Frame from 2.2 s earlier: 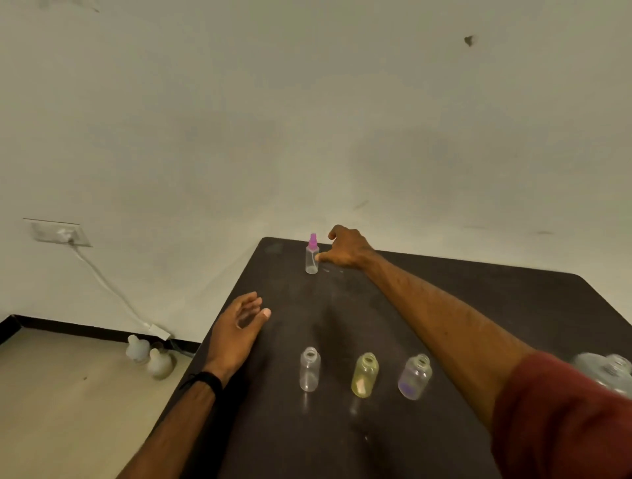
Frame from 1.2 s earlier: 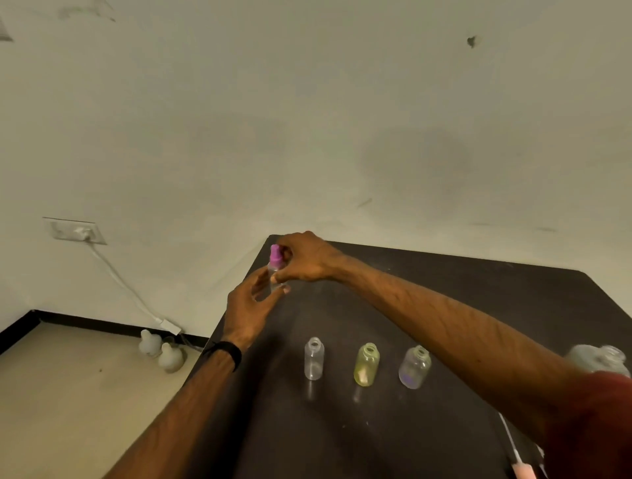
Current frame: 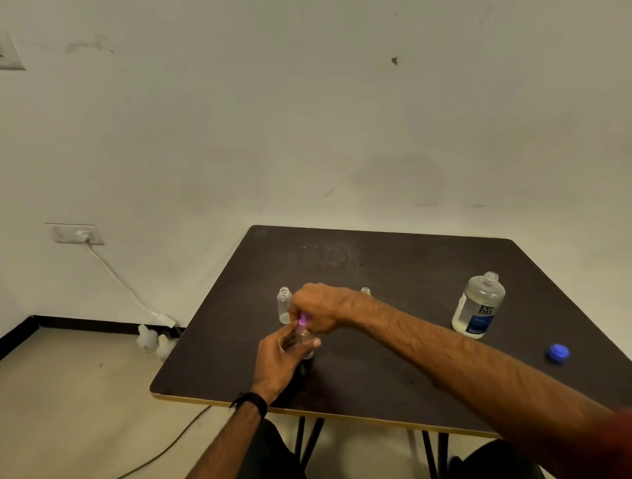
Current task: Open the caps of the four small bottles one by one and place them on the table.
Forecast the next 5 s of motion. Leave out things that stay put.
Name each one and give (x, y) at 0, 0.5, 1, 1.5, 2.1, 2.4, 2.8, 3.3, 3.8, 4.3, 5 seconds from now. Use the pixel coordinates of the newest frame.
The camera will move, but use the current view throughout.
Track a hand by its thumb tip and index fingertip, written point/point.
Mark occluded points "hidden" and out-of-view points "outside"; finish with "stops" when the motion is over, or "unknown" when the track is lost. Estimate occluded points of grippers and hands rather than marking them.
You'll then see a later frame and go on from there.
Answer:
small clear bottle: (305, 342) (321, 338) stops
purple spray cap: (302, 320) (319, 313) (322, 318) (322, 317) (323, 314) (337, 297) (427, 333) (408, 370) (408, 364) (404, 364) (403, 365)
left hand: (318, 342)/(312, 326) (332, 342)/(326, 321) (334, 342)/(329, 328) (335, 343)/(330, 334) (337, 343)/(329, 324) (336, 343)/(328, 321) stops
right hand: (303, 327)/(295, 321) (311, 321)/(321, 303) (324, 325)/(316, 314) (323, 333)/(307, 306) (315, 322)/(321, 315) (334, 306)/(328, 298) (410, 333)/(421, 330) (396, 372)/(408, 374) (395, 364)/(413, 369) (395, 361)/(413, 370) (390, 366)/(410, 369)

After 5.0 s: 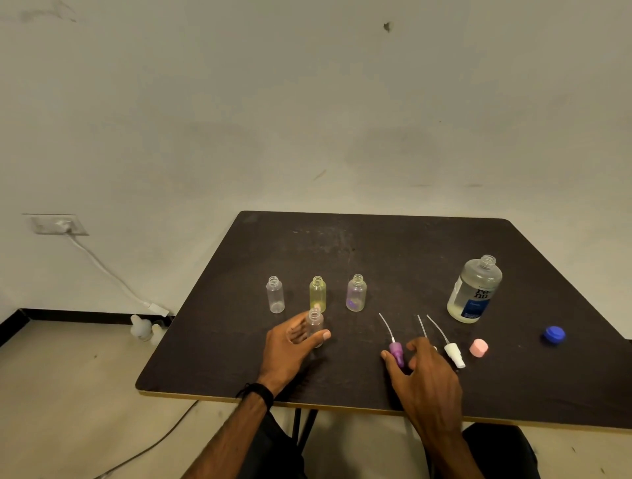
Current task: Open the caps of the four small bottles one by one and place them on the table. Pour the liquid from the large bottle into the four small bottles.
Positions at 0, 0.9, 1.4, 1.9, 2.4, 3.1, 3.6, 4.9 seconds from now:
small clear bottle: (315, 327) (230, 294) (234, 292) stops
large clear bottle with blue label: (474, 290) (474, 290) (474, 290) (474, 290) (474, 290) (477, 289) (474, 289) (413, 274)
left hand: (326, 336)/(316, 310) (240, 299)/(227, 279) (240, 299)/(233, 280) (223, 285)/(196, 265) (383, 318)/(358, 289) (377, 295)/(349, 277) (373, 289)/(354, 271) (382, 294)/(361, 270)
right hand: (384, 354)/(404, 357) (311, 344)/(319, 344) (295, 348)/(301, 348) (345, 343)/(350, 339) (498, 297)/(529, 276) (464, 298)/(484, 270) (459, 297)/(477, 268) (411, 292)/(404, 245)

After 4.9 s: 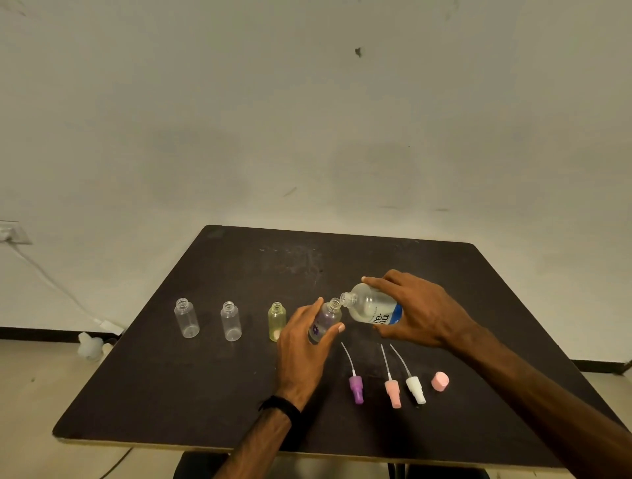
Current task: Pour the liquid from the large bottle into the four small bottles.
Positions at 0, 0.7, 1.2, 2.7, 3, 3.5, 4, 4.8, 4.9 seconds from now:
large clear bottle with blue label: (374, 304) (374, 305) (373, 304) (372, 303) (372, 303) (373, 305) (376, 303) (444, 295) (444, 295)
right hand: (372, 324)/(366, 273) (374, 325)/(363, 272) (374, 323)/(361, 270) (374, 323)/(360, 271) (373, 323)/(360, 271) (374, 324)/(361, 272) (372, 325)/(368, 278) (431, 301)/(446, 269) (432, 302)/(446, 268)

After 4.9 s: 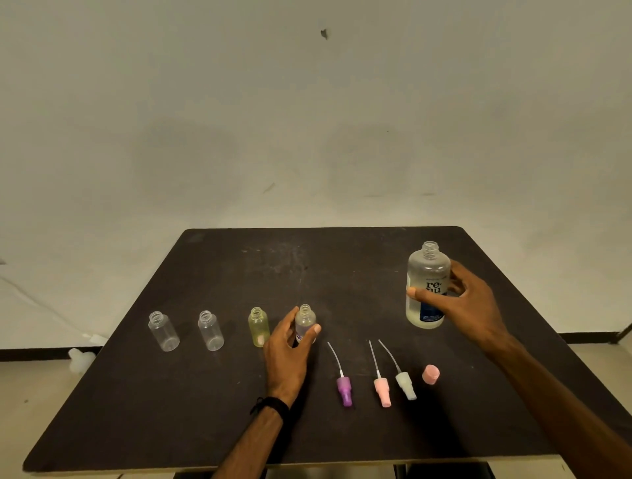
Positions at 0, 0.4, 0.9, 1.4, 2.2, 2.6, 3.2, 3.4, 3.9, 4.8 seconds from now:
small yellow bottle: (259, 327) (259, 327) (259, 327) (256, 323) (299, 296) (304, 296) stops
large clear bottle with blue label: (428, 286) (423, 286) (415, 283) (405, 284) (357, 272) (354, 268) stops
left hand: (319, 327)/(298, 307) (313, 352)/(282, 323) (271, 331)/(240, 310) (269, 326)/(253, 307) (313, 303)/(294, 276) (318, 302)/(298, 273) stops
right hand: (415, 294)/(429, 257) (411, 295)/(424, 257) (404, 293)/(416, 253) (393, 295)/(406, 254) (355, 296)/(350, 236) (357, 293)/(347, 234) (361, 295)/(347, 237) (362, 294)/(347, 236) (365, 292)/(348, 235) (366, 290)/(347, 234)

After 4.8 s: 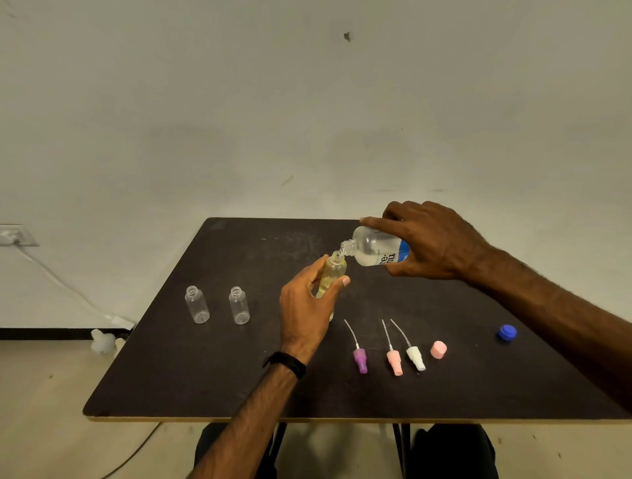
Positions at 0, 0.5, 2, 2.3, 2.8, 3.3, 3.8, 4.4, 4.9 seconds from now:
small clear bottle: (239, 306) (239, 306) (239, 306) (239, 306) (239, 306) (239, 306) (239, 306) (238, 293) (323, 265)
small yellow bottle: (332, 274) (331, 273) (330, 266) (315, 264) (285, 295) stops
large clear bottle with blue label: (377, 246) (376, 246) (372, 247) (380, 248) (406, 246) (412, 248) (408, 246) (410, 245) (391, 247)
left hand: (346, 277)/(326, 252) (345, 277)/(325, 252) (344, 272)/(326, 248) (328, 272)/(314, 249) (294, 303)/(283, 286) (298, 308)/(286, 288) (241, 317)/(219, 309) (251, 293)/(237, 284) (335, 272)/(324, 250)
right hand: (385, 267)/(369, 217) (383, 266)/(367, 218) (371, 270)/(364, 220) (369, 261)/(372, 218) (396, 256)/(403, 220) (401, 259)/(409, 224) (398, 256)/(406, 219) (399, 257)/(408, 216) (388, 269)/(385, 217)

